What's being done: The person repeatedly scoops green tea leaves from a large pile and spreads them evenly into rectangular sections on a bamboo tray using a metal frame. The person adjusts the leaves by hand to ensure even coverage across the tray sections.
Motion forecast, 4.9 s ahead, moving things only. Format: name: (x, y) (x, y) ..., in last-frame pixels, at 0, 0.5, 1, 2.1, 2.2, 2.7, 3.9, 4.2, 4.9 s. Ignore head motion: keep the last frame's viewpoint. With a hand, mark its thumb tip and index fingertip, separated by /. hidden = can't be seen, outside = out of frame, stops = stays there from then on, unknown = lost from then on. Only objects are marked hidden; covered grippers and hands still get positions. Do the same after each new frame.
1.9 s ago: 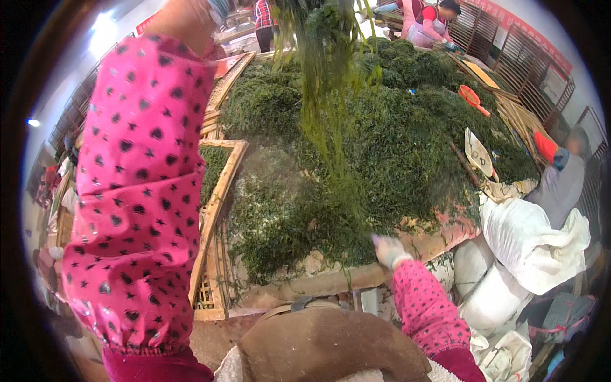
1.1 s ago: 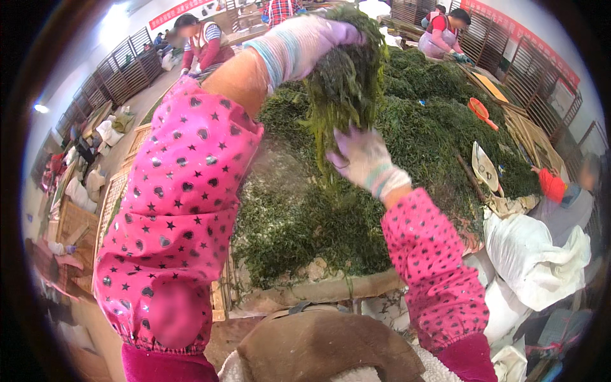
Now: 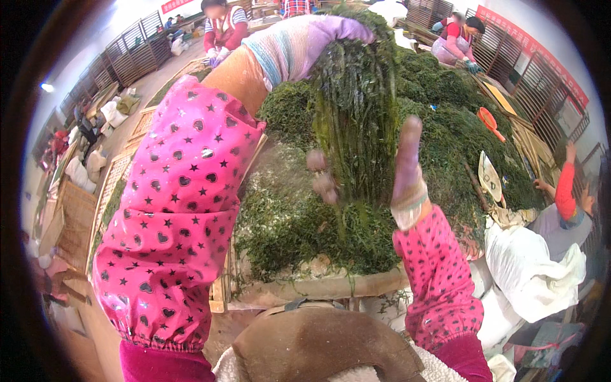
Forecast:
bunch of long green strands: (356, 105) (347, 117) (346, 167) (362, 55) (271, 107) (62, 310) (151, 290) (155, 283) (151, 274)
left hand: (353, 34)/(362, 41) (324, 112)/(328, 126) (300, 203)/(299, 197) (287, 266)/(293, 245) (255, 247)/(268, 223) unknown
right hand: (411, 122)/(332, 129) (384, 79)/(356, 92) (364, 108)/(345, 118) outside outside/(205, 26) unknown

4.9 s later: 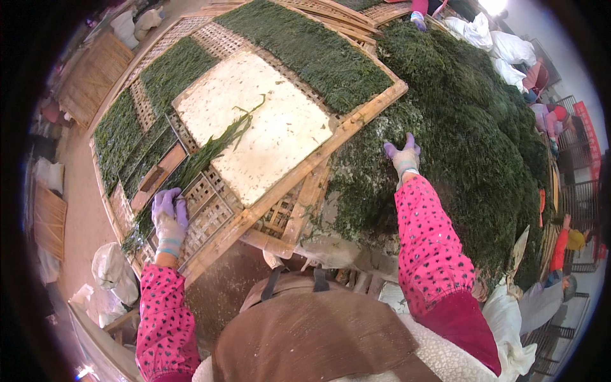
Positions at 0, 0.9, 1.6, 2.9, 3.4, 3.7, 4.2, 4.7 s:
bunch of long green strands: (189, 169) (189, 170) (169, 190) (163, 201) (166, 197) (165, 204) (164, 206) (154, 203)
handful of short green leaves: (399, 132) (416, 146) (212, 60) (168, 198) hidden hidden hidden hidden
left hand: (179, 200)/(176, 192) (178, 200)/(177, 193) (149, 202)/(136, 169) (157, 236)/(154, 221) (165, 223)/(161, 211) (208, 184)/(201, 164) (214, 185)/(210, 166) (160, 216)/(161, 208)
right hand: (386, 147)/(407, 136) (421, 151)/(423, 141) (219, 48)/(196, 7) (203, 184)/(195, 172) (214, 176)/(206, 164) (228, 164)/(211, 147) (207, 163)/(209, 152) (185, 184)/(186, 171)

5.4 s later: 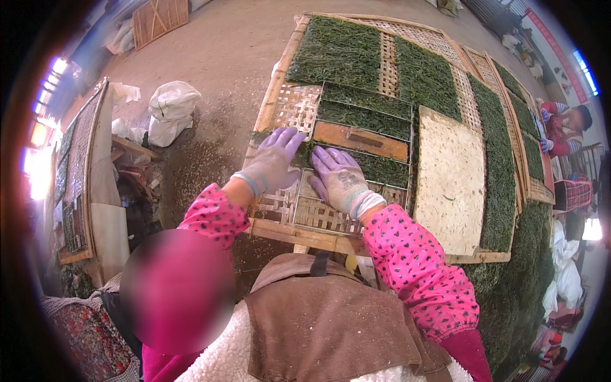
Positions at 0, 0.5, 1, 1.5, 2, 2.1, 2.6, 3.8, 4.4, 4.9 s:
wooden press block with handle: (362, 140) (362, 140) (362, 140) (362, 140) (362, 140) (367, 141) (366, 166) (431, 260) hidden hidden
bunch of long green strands: (365, 166) (379, 171) (338, 162) (380, 169) (379, 168) (379, 168) hidden hidden hidden hidden
bunch of long green strands: hidden hidden hidden hidden hidden hidden hidden hidden (412, 356) (499, 370)
left hand: (294, 168)/(300, 137) (360, 145)/(361, 133) (311, 154)/(316, 149) (348, 181)/(369, 162) (366, 160)/(379, 153) (360, 140)/(372, 132) (362, 167)/(367, 154) (440, 343)/(460, 339) (409, 360)/(419, 359) (515, 374)/(516, 376)
right hand: (313, 179)/(316, 156) (312, 181)/(318, 173) (346, 165)/(346, 158) (405, 181)/(399, 165) (408, 175)/(407, 162) (414, 175)/(411, 161) (429, 204)/(428, 194) (393, 374)/(398, 370) (361, 372)/(363, 369) (385, 379)/(388, 375)

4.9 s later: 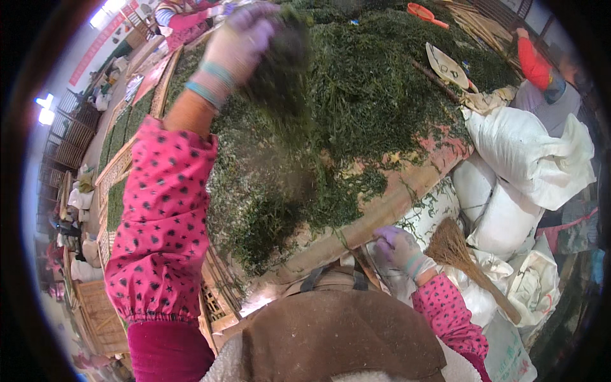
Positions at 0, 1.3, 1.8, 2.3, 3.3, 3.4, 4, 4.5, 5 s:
bunch of long green strands: (282, 74) (232, 44) (213, 36) (186, 56) (138, 158) (170, 148) (232, 86) (219, 57) (210, 59)
small clump of green strands: hidden hidden hidden hidden (304, 149) (280, 122) hidden hidden hidden
left hand: (272, 30)/(281, 17) outside outside (127, 3)/outside (112, 143)/(116, 121) (147, 99)/(153, 85) (215, 27)/(222, 16) (208, 3)/outside outside
right hand: (380, 243)/(377, 234) (273, 150)/(270, 131) (248, 141)/(234, 117) (323, 204)/(324, 196) (303, 154)/(295, 143) (282, 126)/(271, 114) (325, 27)/(303, 13) (263, 140)/(257, 112) (337, 40)/(318, 30)

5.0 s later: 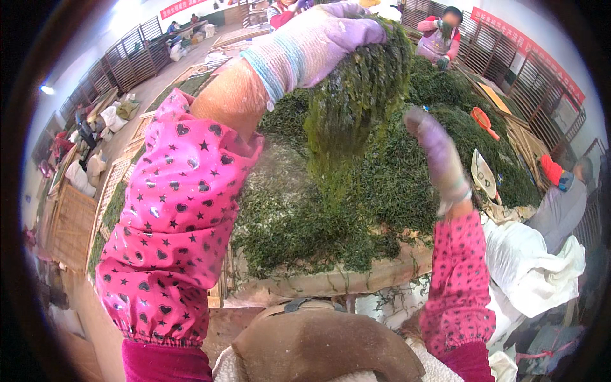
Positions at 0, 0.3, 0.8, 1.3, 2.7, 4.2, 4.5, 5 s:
bunch of long green strands: (355, 100) (353, 122) (339, 109) (351, 171) (335, 98) (300, 166) (207, 170) (82, 296)
left hand: (381, 34)/(382, 32) (365, 53)/(370, 52) (313, 106)/(323, 113) (294, 192)/(293, 183) (314, 126)/(298, 95) (236, 231)/(232, 215) (140, 197)/(206, 180) (56, 303)/(55, 289)
right hand: (423, 130)/(411, 114) (406, 111)/(307, 119) (374, 82)/(349, 97) (361, 121)/(347, 128) (338, 65)/(311, 75) (262, 113)/(248, 121) (158, 190)/(159, 202) (82, 303)/(90, 308)

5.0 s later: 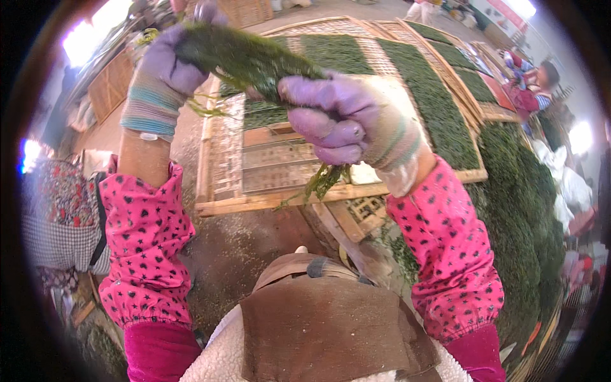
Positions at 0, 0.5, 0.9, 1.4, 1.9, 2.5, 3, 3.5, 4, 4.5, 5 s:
bunch of long green strands: (253, 62) (267, 162) (285, 161) (296, 159) (299, 152) (305, 150) (305, 150) (305, 150) (305, 150) (284, 161) (285, 161)
handful of short green leaves: hidden hidden hidden hidden hidden (458, 204) (459, 210) (469, 219) (493, 134) (277, 150) (283, 158)
left hand: (190, 20)/(215, 8) (189, 163)/(193, 160) (254, 157)/(238, 135) (258, 157)/(244, 133) (245, 181)/(255, 163) (206, 158)/(205, 142) (199, 176)/(200, 167) (225, 163)/(228, 156) (273, 154)/(274, 143) (266, 161)/(273, 135) (255, 177)/(260, 161)
right hand: (296, 82)/(299, 104) (319, 159)/(317, 162) (318, 155)/(319, 157) (355, 148)/(358, 146) (477, 199)/(478, 196) (445, 210)/(463, 209) (450, 217)/(464, 212) (479, 221)/(482, 213) (518, 140)/(518, 111) (301, 148)/(272, 137) (310, 171)/(303, 157)

